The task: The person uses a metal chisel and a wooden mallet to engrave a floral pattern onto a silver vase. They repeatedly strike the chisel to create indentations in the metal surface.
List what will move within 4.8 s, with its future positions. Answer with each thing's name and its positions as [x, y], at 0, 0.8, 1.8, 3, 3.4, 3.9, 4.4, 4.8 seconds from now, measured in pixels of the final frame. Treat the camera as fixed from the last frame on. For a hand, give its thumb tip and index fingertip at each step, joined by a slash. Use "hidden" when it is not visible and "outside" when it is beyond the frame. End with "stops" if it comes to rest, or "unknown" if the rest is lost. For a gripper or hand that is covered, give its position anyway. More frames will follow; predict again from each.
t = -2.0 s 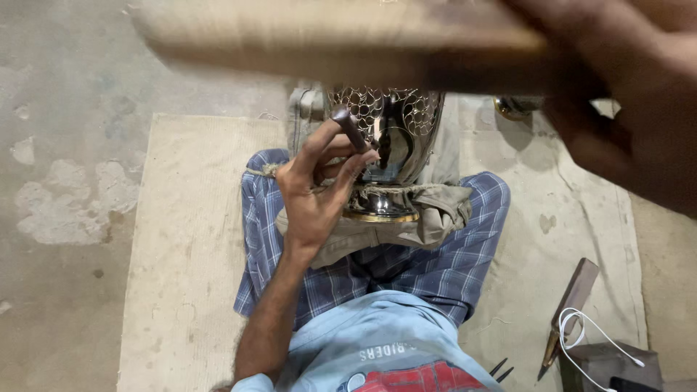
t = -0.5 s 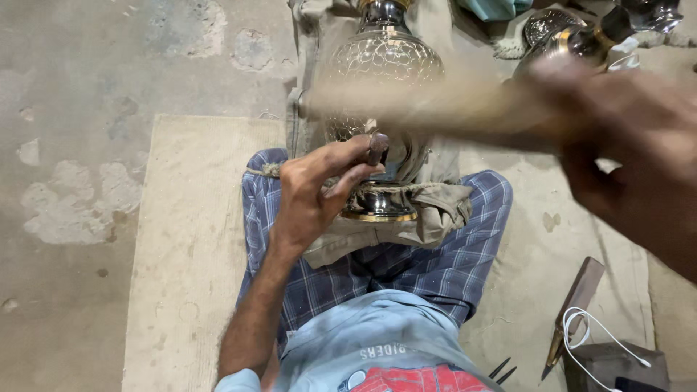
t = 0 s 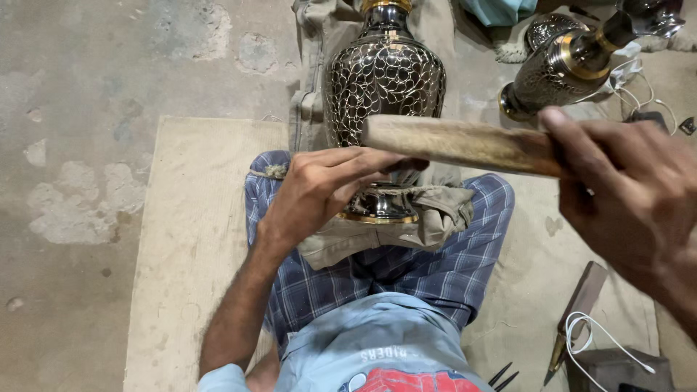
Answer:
dark metal chisel: [405, 164] [355, 146] hidden [355, 166] [376, 161] [407, 157] hidden hidden
flat wooden mallet stick: [479, 147] [499, 123] [401, 128] [365, 112] [437, 114] [523, 111] [453, 138] [425, 136]
left hand: [374, 174]/[395, 157] [362, 166]/[349, 134] [364, 177]/[350, 160] [368, 175]/[350, 157] [377, 177]/[371, 152] [381, 180]/[391, 152] [366, 179]/[356, 163] [367, 178]/[351, 165]
right hand: [563, 158]/[551, 119] [566, 165]/[543, 103] [536, 111]/[475, 80] [533, 118]/[478, 55] [572, 131]/[532, 71] [570, 150]/[574, 71] [586, 130]/[515, 100] [561, 151]/[507, 96]

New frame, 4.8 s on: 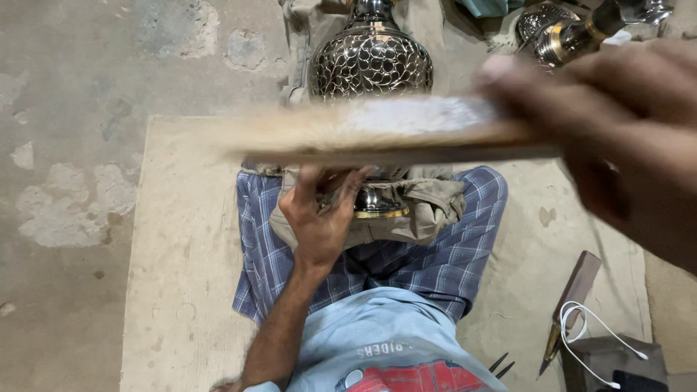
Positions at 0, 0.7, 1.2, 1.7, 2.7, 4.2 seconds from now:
flat wooden mallet stick: [414, 128] [432, 147] [452, 131] [489, 140] [467, 144] [427, 171]
left hand: [360, 173]/[342, 161] [353, 185]/[331, 175] [376, 171]/[376, 155] [374, 174]/[388, 139] [354, 175]/[344, 161] [327, 195]/[322, 212]
right hand: [550, 141]/[494, 86] [572, 139]/[512, 83] [582, 140]/[536, 84] [577, 151]/[570, 108] [582, 147]/[544, 109] [566, 158]/[546, 99]

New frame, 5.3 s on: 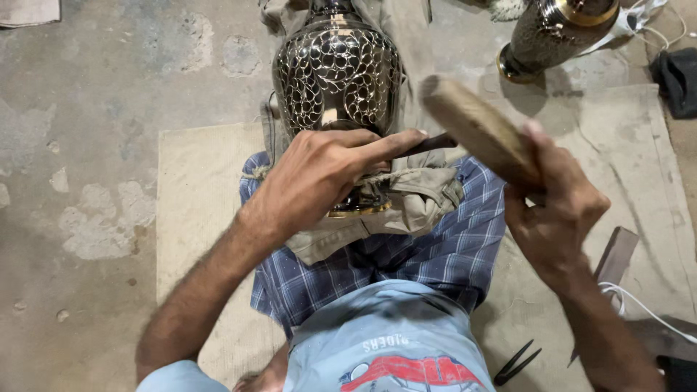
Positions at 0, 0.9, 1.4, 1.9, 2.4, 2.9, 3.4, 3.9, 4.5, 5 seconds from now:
dark metal chisel: [419, 147] [423, 160] [428, 173] [427, 145] [431, 153] [431, 155] [426, 137] [354, 131] [326, 169] [368, 127]
flat wooden mallet stick: [488, 135] [492, 164] [535, 229] [500, 162] [551, 152] [488, 156] [501, 135] [521, 105] [405, 129] [415, 81]
left hand: [375, 176]/[413, 134] [380, 165]/[432, 143] [376, 153]/[436, 149] [380, 140]/[427, 125] [385, 149]/[423, 134] [381, 143]/[427, 132] [371, 143]/[423, 120] [357, 146]/[346, 112] [352, 153]/[336, 127] [365, 150]/[358, 109]
right hand: [517, 170]/[534, 134] [454, 230]/[493, 188] [479, 227]/[504, 220] [466, 228]/[500, 193] [462, 224]/[486, 207] [451, 223]/[471, 221] [477, 207]/[501, 193] [502, 185]/[536, 137] [539, 125]/[504, 68] [518, 114]/[516, 53]

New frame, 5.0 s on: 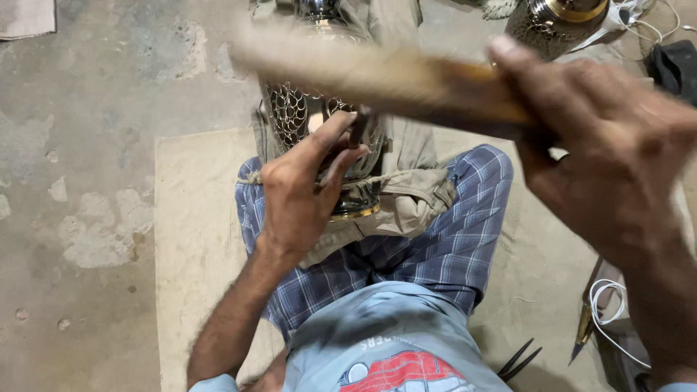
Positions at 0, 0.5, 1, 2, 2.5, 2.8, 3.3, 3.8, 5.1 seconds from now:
dark metal chisel: [358, 131] [387, 125] [419, 141] [427, 178] [375, 140] [328, 161] [324, 170] [321, 178] [332, 173]
flat wooden mallet stick: [403, 84] [489, 84] [597, 122] [481, 178] [492, 143] [473, 112] [394, 181] [372, 218] [407, 134]
left hand: [357, 153]/[348, 113] [370, 157]/[380, 112] [379, 157]/[415, 127] [379, 169]/[426, 155] [358, 162]/[367, 126] [340, 173]/[323, 148] [326, 189]/[331, 179] [341, 197]/[314, 175] [345, 173]/[339, 164]
right hand: [507, 114]/[499, 54] [527, 131]/[546, 67] [513, 183]/[571, 138] [459, 222]/[483, 194] [470, 210]/[493, 169] [490, 185]/[523, 135] [512, 173]/[466, 139] [503, 182]/[444, 149] [525, 140]/[506, 89]

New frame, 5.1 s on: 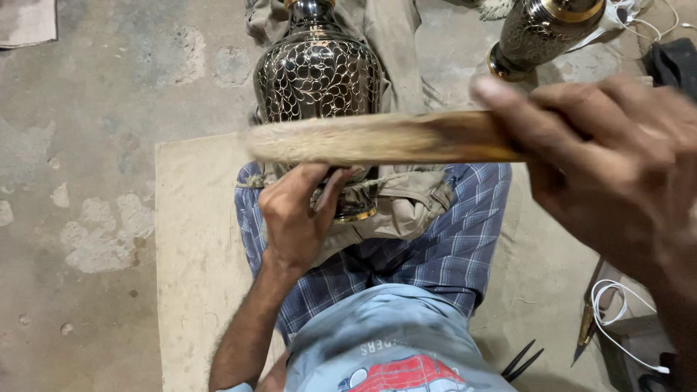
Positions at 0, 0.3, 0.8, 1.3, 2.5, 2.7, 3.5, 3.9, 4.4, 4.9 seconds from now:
dark metal chisel: [330, 176] [375, 152] [402, 153] [421, 173] [406, 112] [411, 123] [391, 105] [363, 102] [323, 116] [330, 121]
flat wooden mallet stick: [403, 137] [451, 124] [532, 134] [579, 199] [497, 102] [490, 101] [495, 60] [449, 41] [369, 49] [400, 67]
left hand: [343, 176]/[337, 167] [357, 175]/[363, 143] [360, 171]/[394, 141] [361, 171]/[414, 154] [371, 148]/[399, 105] [374, 150]/[415, 114] [368, 140]/[382, 95] [358, 131]/[350, 89] [348, 140]/[311, 106] [348, 138]/[313, 108]
right hand: [521, 142]/[501, 91] [517, 147]/[525, 94] [511, 169]/[546, 129] [482, 208]/[528, 184] [490, 177]/[518, 122] [503, 169]/[527, 116] [563, 100]/[564, 44] [579, 59]/outside [529, 45]/outside [554, 48]/outside

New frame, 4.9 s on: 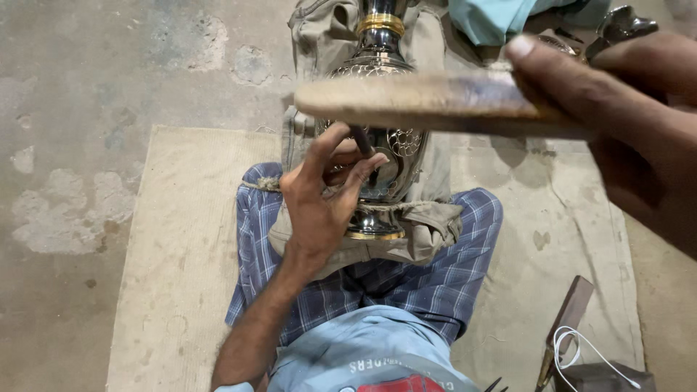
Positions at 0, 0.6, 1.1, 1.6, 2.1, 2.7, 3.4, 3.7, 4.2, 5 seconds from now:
dark metal chisel: [363, 139] [427, 149] [444, 153] [448, 187] [443, 196] [446, 179] [418, 124] [398, 115] [386, 119] [366, 121]
flat wooden mallet stick: [452, 106] [497, 141] [560, 185] [580, 219] [529, 242] [561, 208] [495, 106] [480, 74] [443, 58] [517, 42]
left hand: [374, 159]/[353, 125] [392, 172]/[426, 138] [401, 167]/[443, 142] [412, 167]/[453, 170] [408, 163]/[454, 174] [394, 161]/[445, 160] [393, 149]/[411, 114] [385, 147]/[390, 106] [379, 146]/[382, 112] [380, 149]/[364, 113]
right hand: [584, 120]/[532, 43] [548, 192]/[562, 148] [471, 244]/[496, 213] [459, 250]/[477, 241] [464, 244]/[484, 244] [475, 234]/[496, 227] [563, 184]/[576, 113] [571, 136]/[555, 50] [546, 112]/[518, 25] [551, 96]/[525, 2]

